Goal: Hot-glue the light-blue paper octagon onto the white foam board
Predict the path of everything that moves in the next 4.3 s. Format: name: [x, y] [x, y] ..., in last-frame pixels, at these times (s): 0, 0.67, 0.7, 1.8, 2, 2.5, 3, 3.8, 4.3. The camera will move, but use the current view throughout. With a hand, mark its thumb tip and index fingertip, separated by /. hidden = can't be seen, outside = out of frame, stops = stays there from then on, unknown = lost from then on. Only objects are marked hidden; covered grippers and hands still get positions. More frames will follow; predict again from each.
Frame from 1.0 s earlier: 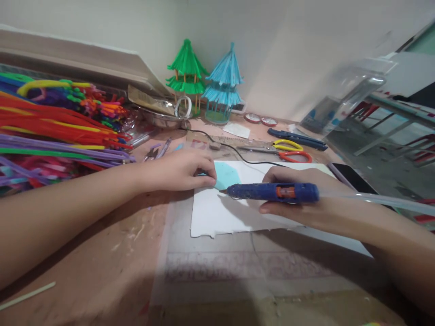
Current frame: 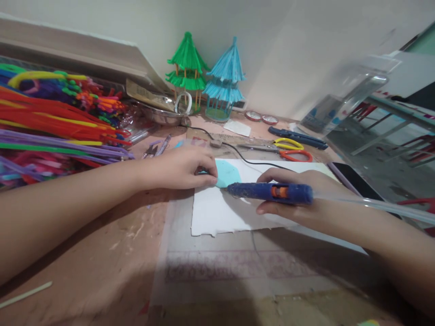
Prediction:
blue hot glue gun: [272, 192] [272, 190] [272, 190] [273, 187] [271, 187] [313, 147] [304, 121] [277, 96] [277, 105]
long translucent glue stick: [374, 204] [377, 200] [378, 200] [397, 182] [395, 183] outside outside outside hidden
left hand: [215, 181]/[212, 185] [215, 182]/[212, 184] [215, 182]/[212, 184] [215, 180]/[211, 184] [215, 180]/[210, 184] [215, 144]/[211, 161] [328, 163]/[300, 149] [304, 115]/[271, 127] [302, 129]/[270, 137]
right hand: [251, 206]/[256, 195] [256, 205]/[261, 204] [256, 205]/[262, 204] [253, 202]/[261, 188] [251, 202]/[258, 186] [286, 158]/[282, 163] [332, 112]/[269, 126] [374, 75]/[355, 94] [399, 61]/[359, 116]

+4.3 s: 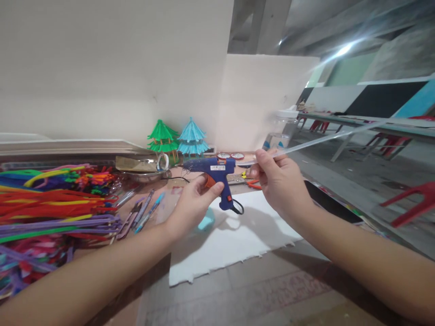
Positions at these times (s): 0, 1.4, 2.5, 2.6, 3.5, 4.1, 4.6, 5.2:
blue hot glue gun: [215, 168] [241, 195] [216, 225] [215, 224] [220, 225] [235, 187] [245, 169] [222, 151]
long translucent glue stick: [336, 136] [303, 184] [265, 219] [263, 216] [269, 215] [278, 173] [298, 167] [273, 127]
white foam board: [239, 231] [239, 231] [239, 231] [239, 231] [239, 231] [239, 231] [239, 231] [229, 227]
left hand: [230, 182]/[221, 186] [199, 228]/[202, 230] [192, 221]/[195, 222] [192, 221]/[195, 222] [192, 221]/[195, 221] [187, 234]/[196, 234] [185, 236]/[183, 245] [193, 252]/[197, 208]
right hand: [253, 148]/[263, 167] [234, 210]/[238, 211] [211, 241]/[232, 233] [209, 241]/[230, 233] [215, 244]/[234, 234] [235, 193]/[237, 206] [244, 170]/[241, 177] [221, 156]/[223, 155]

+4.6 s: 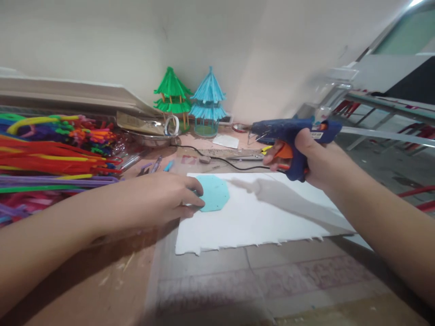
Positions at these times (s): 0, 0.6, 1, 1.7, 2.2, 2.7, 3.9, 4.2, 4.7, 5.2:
blue hot glue gun: [294, 132] [242, 117] [240, 127] [244, 129] stops
long translucent glue stick: [387, 133] [324, 84] [314, 108] [320, 112] stops
white foam board: [257, 209] [245, 204] [245, 206] [261, 201] stops
small clear plastic ruler piece: [189, 160] [189, 160] [189, 160] [189, 160] [203, 160] [224, 160] [216, 194] [218, 187] [218, 191] [218, 193]
left hand: [197, 208]/[193, 217] [203, 225]/[208, 179] [205, 210]/[207, 173] [206, 219]/[208, 191] [205, 216]/[208, 190] [206, 215]/[208, 189] [207, 215]/[208, 190] [208, 215]/[210, 190] [207, 215]/[210, 160] [208, 216]/[210, 160]
right hand: [296, 133]/[273, 147] [240, 123]/[241, 123] [243, 138]/[244, 138] [243, 168]/[239, 167] [219, 167]/[213, 163] [230, 157]/[224, 165] [223, 188]/[220, 189] [225, 185]/[208, 166] [225, 191]/[207, 172] [227, 193]/[207, 174]

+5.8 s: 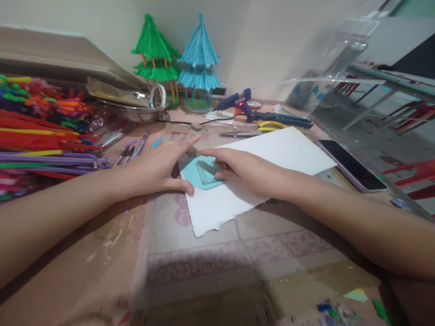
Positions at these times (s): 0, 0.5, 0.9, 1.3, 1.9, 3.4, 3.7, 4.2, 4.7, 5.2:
small clear plastic ruler piece: [207, 172] [208, 174] [209, 176] [212, 167] [208, 171] [205, 174] [206, 171] [209, 161] [208, 168] [207, 172]
right hand: [217, 173]/[194, 153] [219, 175]/[195, 154] [219, 176]/[196, 156] [218, 164]/[204, 147] [217, 171]/[214, 177] [215, 172]/[201, 165] [215, 166]/[207, 165] [216, 164]/[200, 140] [217, 170]/[200, 149] [217, 175]/[197, 155]

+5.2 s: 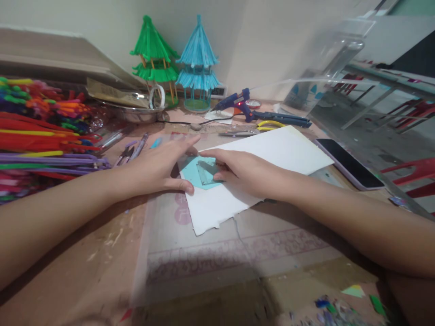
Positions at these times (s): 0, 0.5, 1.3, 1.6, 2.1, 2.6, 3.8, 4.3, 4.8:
small clear plastic ruler piece: [207, 172] [208, 176] [209, 174] [219, 162] [221, 155] [212, 160] [212, 167] [211, 171] [214, 163]
left hand: [195, 193]/[200, 138] [195, 192]/[200, 139] [196, 192]/[200, 137] [197, 190]/[205, 165] [196, 196]/[198, 189] [195, 199]/[201, 160] stops
right hand: [216, 175]/[196, 154] [217, 179]/[197, 159] [215, 161]/[202, 154] [221, 144]/[218, 144] [223, 141]/[222, 144] [219, 154]/[202, 136] [209, 165]/[213, 158] [210, 171]/[214, 164] [214, 159]/[207, 152]

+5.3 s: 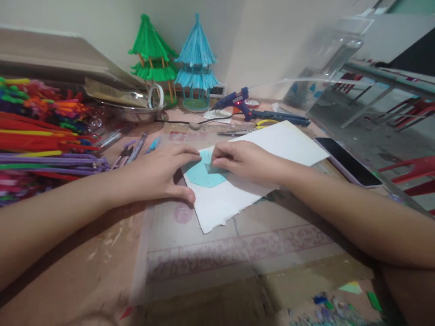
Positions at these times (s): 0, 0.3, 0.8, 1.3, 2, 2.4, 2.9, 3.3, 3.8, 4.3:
white foam board: [249, 172] [250, 174] [257, 187] stops
small clear plastic ruler piece: [213, 164] [226, 136] [226, 141] [216, 171] [222, 144] [212, 161] [207, 167] [207, 169] [222, 155] [209, 173]
left hand: [200, 200]/[202, 162] [205, 200]/[202, 160] [195, 195]/[199, 153] [196, 194]/[201, 155] [196, 194]/[199, 154] stops
right hand: [212, 163]/[214, 167] [228, 133]/[229, 143] [230, 131]/[220, 134] [215, 156]/[201, 146] [218, 137]/[232, 142] [214, 151]/[208, 150] [210, 166]/[193, 149] [210, 162]/[196, 152] [220, 137]/[219, 144] [210, 163]/[215, 169]

